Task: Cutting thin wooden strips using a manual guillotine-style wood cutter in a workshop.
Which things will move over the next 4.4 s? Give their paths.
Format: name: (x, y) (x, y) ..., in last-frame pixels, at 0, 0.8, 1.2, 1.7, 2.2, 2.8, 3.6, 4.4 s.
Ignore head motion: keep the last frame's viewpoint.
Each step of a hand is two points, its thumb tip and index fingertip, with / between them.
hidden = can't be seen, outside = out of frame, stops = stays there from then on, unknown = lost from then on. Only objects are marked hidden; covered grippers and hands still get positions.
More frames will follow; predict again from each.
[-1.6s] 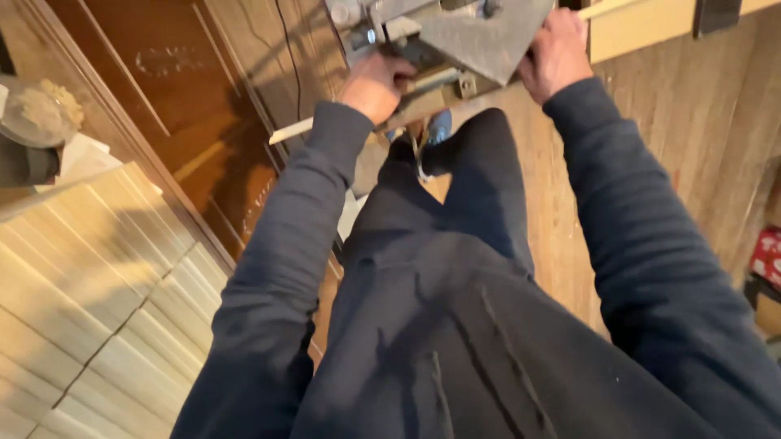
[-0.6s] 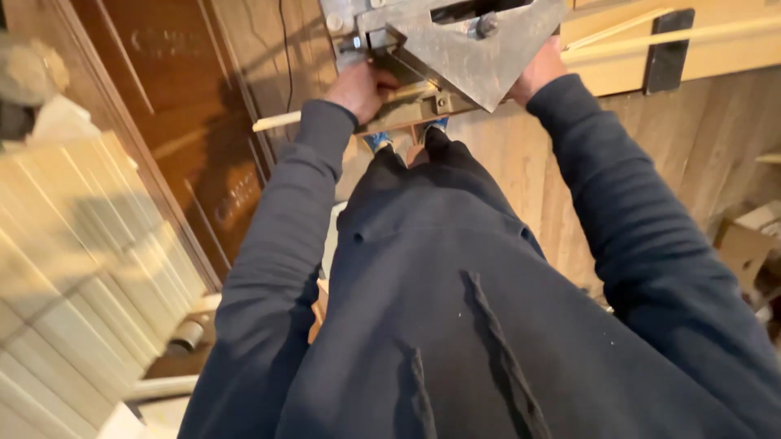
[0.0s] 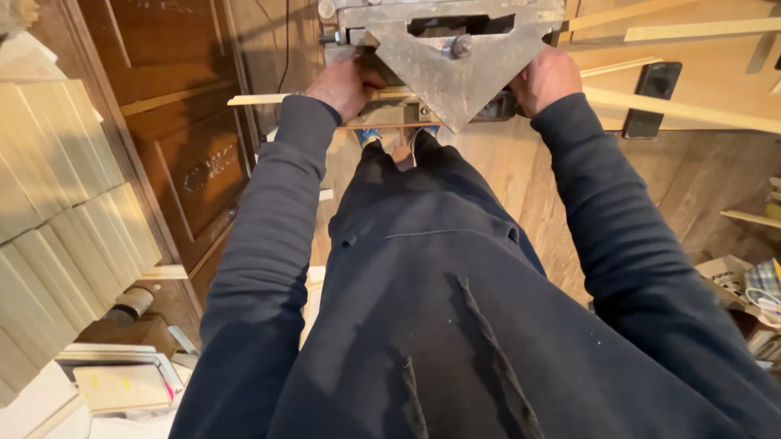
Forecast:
short mitred wooden strip: (283, 99) (253, 104) (262, 99) (275, 99) (274, 98) (275, 98) (281, 96) (286, 96)
long thin wooden strip: (677, 110) (675, 123) (667, 125) (671, 133) (679, 134) (672, 135) (646, 151) (619, 133)
left hand: (374, 92)/(381, 86) (370, 83)/(378, 65) (377, 84)/(383, 57) (370, 89)/(381, 81) stops
right hand: (505, 69)/(510, 59) (501, 71)/(506, 62) (505, 73)/(509, 64) (508, 77)/(518, 66) (515, 73)/(518, 63) (537, 71)/(541, 54) (518, 74)/(524, 64) (424, 121)/(426, 116)

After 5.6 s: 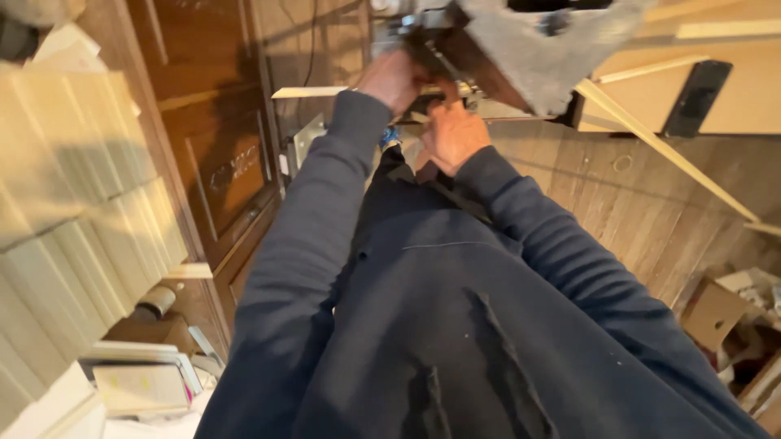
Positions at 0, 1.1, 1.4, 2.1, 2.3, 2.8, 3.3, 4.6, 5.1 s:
short mitred wooden strip: (342, 91) (360, 89) (359, 87) (334, 95) (335, 94) (341, 91) (388, 86) (393, 88) (392, 91)
small wooden offcut: hidden (419, 126) (416, 122) (410, 126) (412, 122) (418, 112) hidden (430, 114) (429, 115)
left hand: (416, 83)/(427, 78) (293, 90)/(283, 77) (285, 90)/(280, 76) (411, 87)/(412, 78) (412, 84)/(418, 75) (432, 82)/(432, 77) (387, 90)/(365, 81) (390, 91)/(367, 96) (385, 94)/(368, 96)

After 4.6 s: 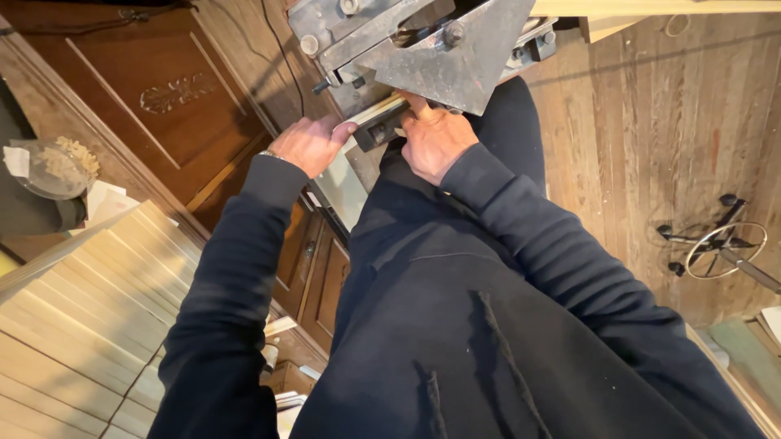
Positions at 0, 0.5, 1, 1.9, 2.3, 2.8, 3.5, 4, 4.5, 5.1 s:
short mitred wooden strip: (354, 122) (355, 124) (354, 120) (356, 115) (357, 122) (288, 155) (421, 218) (571, 177) (631, 162) (614, 158)
short mitred wooden strip: hidden hidden hidden hidden hidden hidden (443, 229) (615, 180) outside outside
small wooden offcut: (400, 132) (400, 133) (400, 132) (401, 133) (402, 133) (428, 168) (466, 215) hidden hidden hidden
left hand: (351, 127)/(336, 135) (349, 131)/(337, 134) (350, 125)/(339, 131) (351, 130)/(334, 137) (352, 133)/(346, 127) (273, 169)/(275, 188) (436, 245)/(444, 260) (568, 215)/(561, 224) (615, 205)/(599, 211) (620, 183)/(591, 184)
right hand: (409, 146)/(411, 130) (409, 145)/(413, 130) (408, 142)/(415, 129) (410, 146)/(416, 132) (410, 142)/(416, 129) (411, 145)/(417, 133) (481, 219)/(458, 207) (562, 204)/(540, 189) (662, 153)/(649, 138) outside

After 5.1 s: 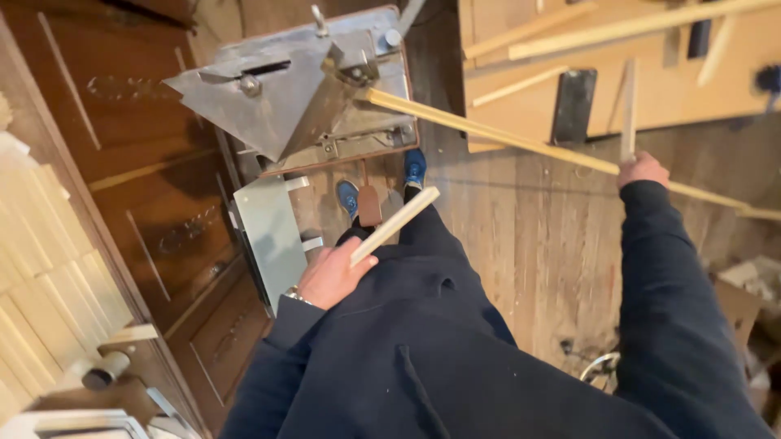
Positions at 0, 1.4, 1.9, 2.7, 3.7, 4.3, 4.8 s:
short mitred wooden strip: (376, 239) (373, 257) (288, 227) (337, 262) (315, 266) (323, 280) (343, 302)
short mitred wooden strip: (630, 116) (606, 124) stops
long thin wooden strip: (561, 154) (547, 166) (543, 216) (524, 251) (502, 258) stops
small wooden offcut: hidden (459, 137) (461, 213) (432, 262) (349, 268) hidden hidden
left hand: (374, 259)/(358, 256) (354, 257)/(353, 249) (281, 248)/(269, 233) (344, 280)/(344, 262) (330, 285)/(329, 267) (320, 294)/(312, 281) (328, 295)/(325, 292)
right hand: (625, 160)/(634, 152) (447, 144)/(458, 130) (445, 214)/(463, 210) (421, 269)/(425, 249) (350, 277)/(362, 259) (352, 283)/(347, 264) (350, 285)/(350, 259)

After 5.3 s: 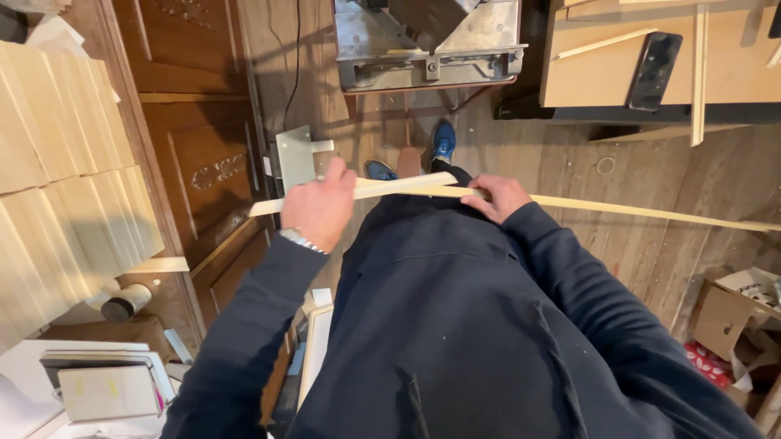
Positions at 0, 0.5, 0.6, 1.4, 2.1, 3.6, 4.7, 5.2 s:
short mitred wooden strip: (354, 193) (321, 214) (324, 215) (440, 158) (471, 145) (384, 195) (385, 195) (364, 175)
long thin wooden strip: (561, 202) (539, 186) (544, 180) (673, 108) (719, 83) (602, 135) (568, 142) (609, 131)
left hand: (345, 187)/(344, 185) (300, 214)/(315, 191) (305, 215)/(322, 191) (416, 157)/(427, 133) (447, 139)/(459, 118) (374, 196)/(376, 186) (375, 196)/(378, 183) (353, 171)/(358, 148)
right hand: (465, 199)/(471, 188) (450, 197)/(466, 188) (457, 194)/(474, 184) (567, 142)/(582, 132) (593, 125)/(606, 114) (383, 94)/(367, 57) (467, 136)/(462, 129) (521, 155)/(540, 141)

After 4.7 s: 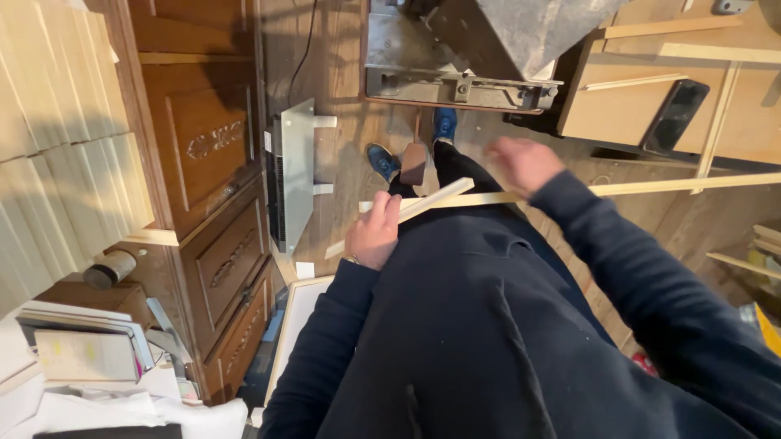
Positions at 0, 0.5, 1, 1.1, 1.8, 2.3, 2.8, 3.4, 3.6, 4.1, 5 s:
short mitred wooden strip: (403, 212) (390, 199) (522, 157) (532, 151) (534, 100) (533, 99) (535, 95) (535, 91) (536, 91) (532, 94) (536, 88)
long thin wooden strip: (598, 190) (642, 189) (672, 148) (680, 140) (680, 97) (677, 91) (674, 90) outside outside outside outside
left hand: (393, 212)/(397, 200) (379, 193)/(387, 170) (508, 147)/(513, 129) (518, 138)/(522, 119) (524, 98)/(522, 95) (523, 93)/(520, 91) (525, 90)/(521, 89) (532, 81)/(528, 80) (528, 85)/(524, 88) (523, 88)/(524, 86) (535, 83)/(534, 78)
right hand: (493, 163)/(489, 154) (545, 190)/(563, 175) (668, 160)/(677, 153) (679, 149)/(687, 145) (678, 95)/(676, 98) (675, 89)/(683, 109) (670, 88)/(679, 102) (574, 84)/(569, 89) (573, 82)/(565, 82) (569, 80)/(562, 79) (573, 74)/(570, 77)

